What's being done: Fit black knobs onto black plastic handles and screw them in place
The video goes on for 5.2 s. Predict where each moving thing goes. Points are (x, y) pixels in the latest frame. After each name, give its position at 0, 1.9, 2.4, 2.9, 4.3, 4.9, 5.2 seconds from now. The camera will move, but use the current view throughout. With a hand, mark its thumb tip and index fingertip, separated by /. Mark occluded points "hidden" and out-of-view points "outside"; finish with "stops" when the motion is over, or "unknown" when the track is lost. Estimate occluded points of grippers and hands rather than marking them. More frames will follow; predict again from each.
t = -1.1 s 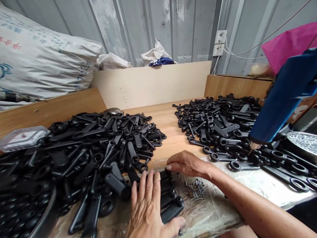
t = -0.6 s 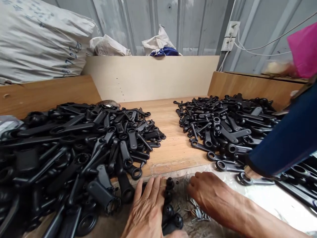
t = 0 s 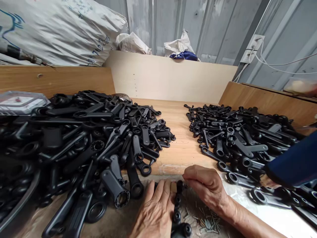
left hand: (174, 207)/(175, 185) outside/(176, 184) outside/(178, 183) (177, 236)/(170, 181) outside/(174, 188) outside/(180, 192) outside/(174, 185)

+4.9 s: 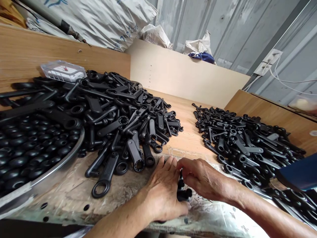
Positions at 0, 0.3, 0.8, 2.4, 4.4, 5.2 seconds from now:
blue electric screwdriver: (300, 174) (300, 174) (300, 174) hidden hidden (241, 141)
left hand: (190, 205)/(185, 169) (191, 204)/(180, 163) (192, 202)/(180, 165) (187, 205)/(181, 165) (184, 205)/(182, 165) (184, 206)/(184, 163)
right hand: (188, 177)/(182, 179) (200, 180)/(198, 188) (195, 187)/(195, 193) unknown

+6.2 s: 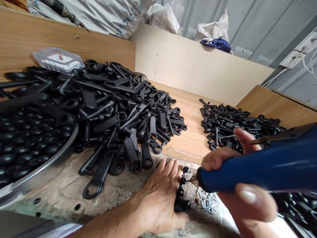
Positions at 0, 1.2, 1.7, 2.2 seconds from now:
blue electric screwdriver: (263, 167) (244, 178) (251, 162) (255, 155)
right hand: (254, 189)/(240, 129) (230, 203)/(227, 147) (259, 190)/(236, 130) (265, 188)/(231, 129)

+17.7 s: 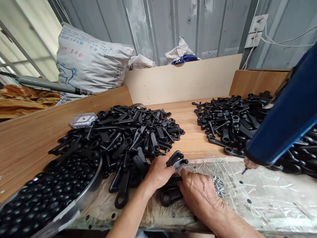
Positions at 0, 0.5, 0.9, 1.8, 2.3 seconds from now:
pair of black plastic handles: (175, 161) (178, 172) (180, 170) (185, 175) (187, 177)
black plastic handle with knob: (172, 196) (185, 212) (188, 210) (192, 205) (192, 205)
black plastic handle with knob: (171, 183) (180, 196) (188, 190) stops
left hand: (172, 169)/(171, 170) (177, 173)/(174, 181) (176, 170)/(179, 171) (194, 214)/(179, 174) (191, 219)/(186, 175)
right hand: (187, 182)/(183, 180) (197, 192)/(195, 194) (209, 205)/(204, 189) (227, 180)/(226, 189) (199, 171)/(199, 178)

